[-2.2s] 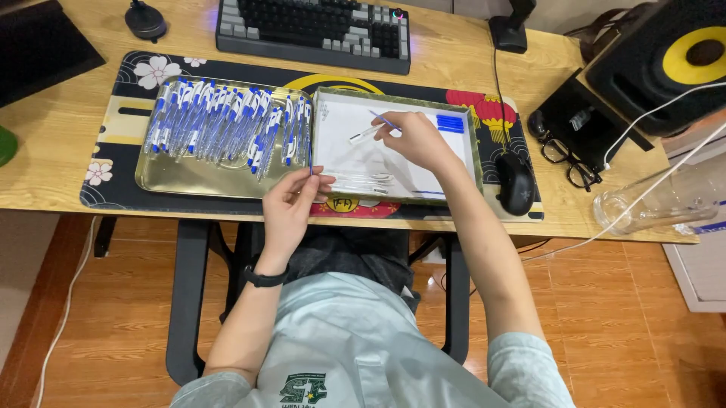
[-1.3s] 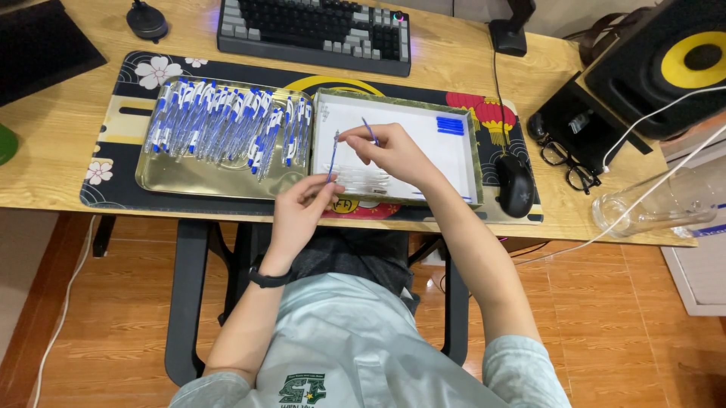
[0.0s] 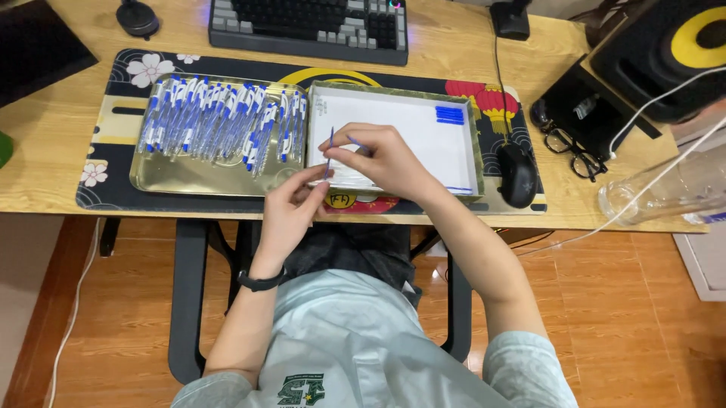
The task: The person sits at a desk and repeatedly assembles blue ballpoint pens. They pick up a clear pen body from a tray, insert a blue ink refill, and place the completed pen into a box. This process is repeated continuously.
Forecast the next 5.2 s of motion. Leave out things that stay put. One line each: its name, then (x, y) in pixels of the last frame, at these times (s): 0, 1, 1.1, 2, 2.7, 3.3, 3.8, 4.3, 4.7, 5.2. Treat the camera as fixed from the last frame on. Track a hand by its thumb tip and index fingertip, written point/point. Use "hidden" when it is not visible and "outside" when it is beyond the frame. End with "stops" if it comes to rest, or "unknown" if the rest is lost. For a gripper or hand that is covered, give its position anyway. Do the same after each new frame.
blue ink refill: (358, 144) (433, 173) (435, 169) (426, 211) (404, 205) (414, 213) (389, 231) (387, 222) (415, 208) (411, 197)
blue ink refill: (330, 150) (438, 190) (440, 189) (442, 197) (442, 197) hidden hidden hidden hidden hidden
clear pen barrel with white clip: hidden hidden hidden (250, 152) (374, 209) (356, 189) (352, 206) (350, 203) (357, 209) (359, 211)
blue pen plunger: hidden hidden hidden hidden (390, 206) (361, 170) (338, 168) (344, 175) (358, 191) (381, 200)
left hand: (324, 182)/(328, 169) (311, 172)/(319, 164) (295, 159)/(298, 153) (257, 147)/(254, 152) (369, 218)/(380, 214) (350, 198)/(353, 186) (350, 198)/(350, 184) (351, 200)/(347, 187) (363, 212)/(360, 199) (365, 217)/(361, 206)
right hand: (327, 152)/(320, 148) (436, 192)/(440, 189) (436, 189)/(440, 185) (401, 221)/(393, 224) (368, 212)/(365, 203) (386, 200)/(376, 199) (363, 210)/(359, 204) (364, 209)/(360, 204) (389, 198)/(371, 205) (377, 202)/(375, 194)

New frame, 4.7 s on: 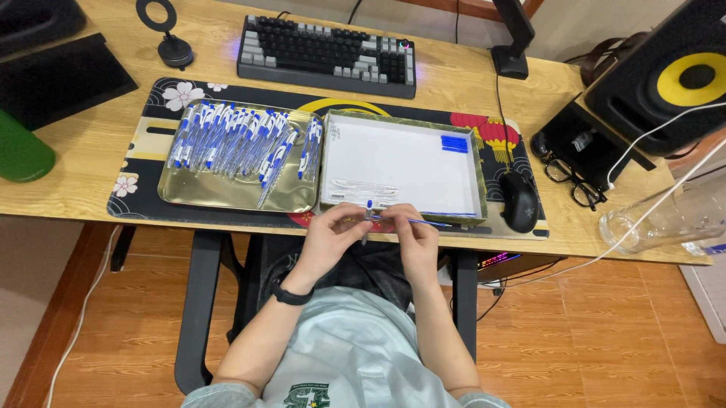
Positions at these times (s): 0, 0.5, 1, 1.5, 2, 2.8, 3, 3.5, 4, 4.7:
blue ink refill: (422, 222) (418, 213) (469, 198) (443, 161) (448, 152) (444, 142) (436, 166) (410, 221) (414, 209) (427, 157)
clear pen barrel with white clip: (368, 222) (370, 224) (376, 225) (376, 222) (380, 222) (382, 223) (375, 226) (371, 210) (375, 208) (388, 161)
blue pen plunger: (370, 204) (390, 213) (422, 199) (441, 169) (453, 157) (451, 148) (457, 152) stops
left hand: (373, 226)/(371, 213) (375, 230)/(371, 219) (379, 233)/(381, 219) (381, 234)/(381, 220) (384, 233)/(386, 218) (384, 233)/(385, 218) (380, 230)/(381, 211) (357, 211)/(349, 187) (346, 204)/(350, 190) (371, 218)/(372, 208)
right hand: (398, 212)/(381, 218) (387, 217)/(384, 209) (433, 195)/(428, 189) (448, 172)/(447, 167) (459, 159)/(460, 155) (453, 152)/(458, 147) (418, 169)/(418, 166) (397, 230)/(389, 218) (401, 221)/(393, 213) (381, 170)/(379, 160)

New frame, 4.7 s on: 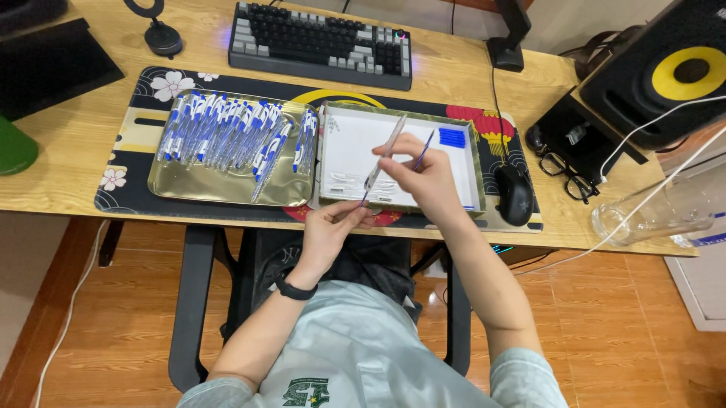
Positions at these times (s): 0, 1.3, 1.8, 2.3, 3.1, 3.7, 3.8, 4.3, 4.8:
blue ink refill: (424, 148) (384, 134) (356, 111) (335, 152) (434, 177) (445, 185) (443, 186) (442, 187) (440, 173)
clear pen barrel with white clip: (386, 152) (366, 173) (366, 173) (366, 173) (366, 173) (366, 173) (366, 173) (366, 173) hidden
blue ink refill: (369, 189) (344, 166) (348, 165) (322, 159) (445, 202) (436, 201) (436, 202) (437, 204) hidden
clear pen barrel with white clip: (271, 163) (271, 163) (271, 163) (271, 163) (271, 163) (278, 154) (278, 156) (268, 155) (386, 191)
left hand: (366, 210)/(368, 200) (338, 194)/(340, 186) (337, 193)/(340, 187) (325, 187)/(331, 184) (257, 165)/(263, 162) (265, 174)/(267, 168) (270, 174)/(270, 169) (264, 177)/(262, 173) (360, 215)/(368, 201)
right hand: (377, 162)/(375, 151) (352, 149)/(345, 145) (354, 134)/(352, 134) (316, 159)/(309, 158) (440, 201)/(436, 198) (446, 206)/(444, 204) (447, 208)/(443, 204) (447, 206)/(444, 204) (413, 181)/(401, 167)

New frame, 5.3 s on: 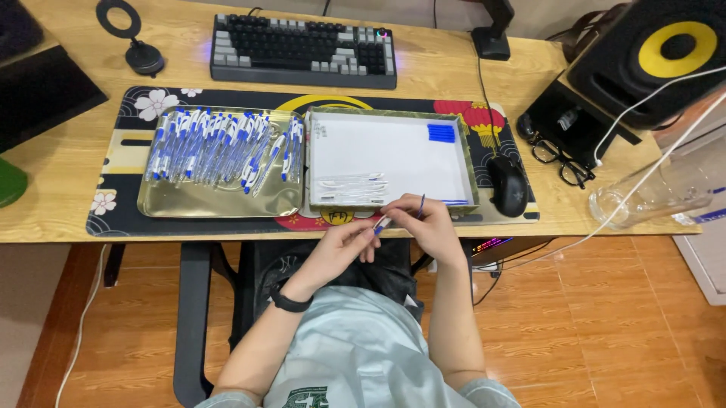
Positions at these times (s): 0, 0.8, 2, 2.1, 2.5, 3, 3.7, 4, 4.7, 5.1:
blue ink refill: (421, 206) (400, 225) (394, 229) (391, 232) (378, 236) (399, 214) (410, 184) (396, 199) (423, 172) (404, 173)
clear pen barrel with white clip: (382, 223) (345, 221) (349, 206) (346, 206) (340, 206) (344, 210) (346, 179) (349, 169) (382, 136) (387, 129)
blue pen plunger: (378, 230) (350, 188) (332, 195) (332, 194) (329, 197) (344, 212) (354, 209) (361, 211) (376, 198) (364, 189)
left hand: (371, 233)/(382, 227) (347, 210)/(354, 201) (347, 210)/(343, 197) (345, 210)/(341, 198) (342, 211)/(335, 199) (358, 219)/(353, 205) (357, 215)/(352, 203) (357, 213)/(351, 202) (361, 203)/(370, 183) (358, 200)/(362, 188)
right hand: (387, 211)/(382, 208) (371, 209)/(367, 199) (363, 217)/(357, 211) (360, 219)/(354, 212) (357, 221)/(350, 210) (364, 214)/(358, 210) (394, 189)/(374, 179) (359, 204)/(359, 194) (388, 171)/(379, 173) (371, 173)/(370, 169)

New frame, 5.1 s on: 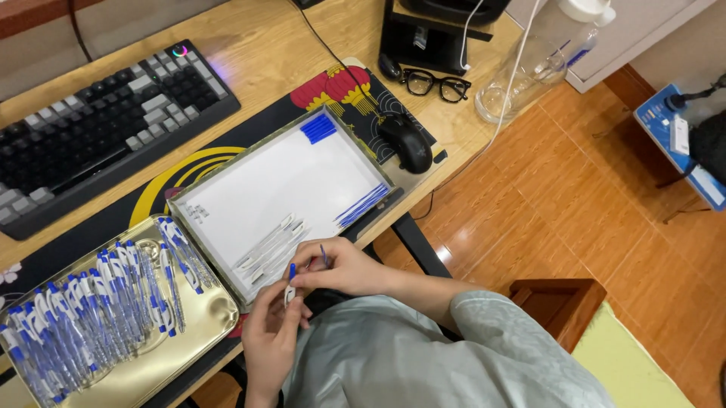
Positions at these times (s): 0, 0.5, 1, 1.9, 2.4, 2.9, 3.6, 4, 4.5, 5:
blue ink refill: (324, 256) (319, 151) (307, 147) (385, 139) (391, 138) (392, 139) (384, 136) (394, 135) (414, 133) (333, 265)
clear pen barrel with white clip: (289, 296) (270, 317) outside (252, 321) (263, 320) (272, 325) (280, 302) (286, 292) (299, 291) (289, 273)
blue pen plunger: (293, 271) (307, 153) (318, 147) (320, 139) stops
black computer mouse: (405, 143) (405, 143) (405, 143) (393, 126) (394, 125) (399, 126) (391, 122) (394, 123) (401, 132) (401, 132)
left hand: (297, 300)/(292, 280) (261, 308)/(264, 285) outside (215, 332)/(208, 308) (233, 327)/(227, 303) (249, 316)/(250, 295) (233, 258)/(239, 242) (231, 248)/(239, 238) (235, 264)/(242, 253) (209, 310)/(211, 293)
right hand: (294, 283)/(290, 278) (306, 160)/(303, 154) (327, 131)/(313, 125) (385, 131)/(381, 118) (383, 133)/(387, 112) (388, 131)/(391, 112) (376, 121)/(377, 104) (391, 112)/(392, 98) (410, 109)/(405, 91) (290, 272)/(277, 264)

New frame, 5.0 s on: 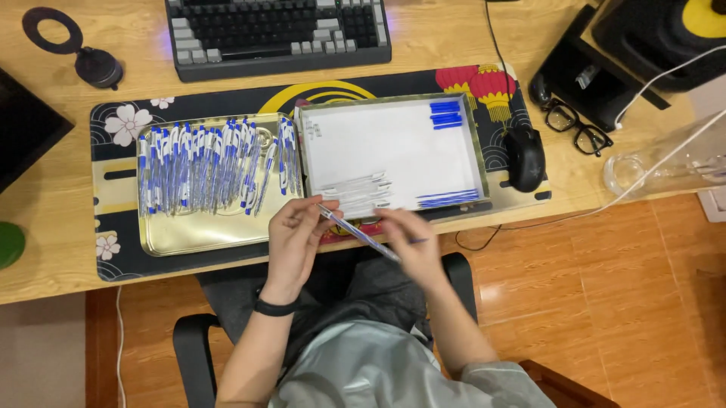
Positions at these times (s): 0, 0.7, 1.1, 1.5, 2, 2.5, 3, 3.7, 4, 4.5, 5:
blue ink refill: (416, 240) (382, 233) (406, 176) (377, 201) (371, 144) (336, 125) (401, 191) (445, 208) (440, 209) (429, 201) (398, 207)
clear pen barrel with white clip: (360, 235) (347, 205) (363, 141) (359, 196) stops
blue ink refill: (360, 235) (338, 259) (305, 238) (299, 222) (314, 228) (256, 220) (374, 184) (453, 218) (428, 223) (420, 237) (420, 237)
blue and white ballpoint pen: (265, 176) (265, 176) (265, 176) (265, 176) (265, 176) (265, 176) (265, 176) (265, 176) (279, 168) (274, 171) (347, 237)
left hand: (317, 207)/(323, 198) (346, 253)/(349, 241) (326, 252)/(330, 244) (317, 244)/(320, 236) (333, 254)/(335, 245) (309, 250)/(313, 245) (288, 206)/(296, 197) (292, 198)/(290, 193) (288, 194)/(285, 188) (282, 195)/(278, 194) (323, 266)/(326, 250)
right hand: (382, 224)/(376, 212) (346, 230)/(347, 222) (369, 173)/(361, 169) (369, 216)/(367, 207) (343, 161)/(344, 161) (321, 137)/(320, 147) (401, 197)/(396, 192) (456, 220)/(453, 216) (440, 217)/(442, 215) (423, 207)/(418, 201) (378, 213)/(369, 209)

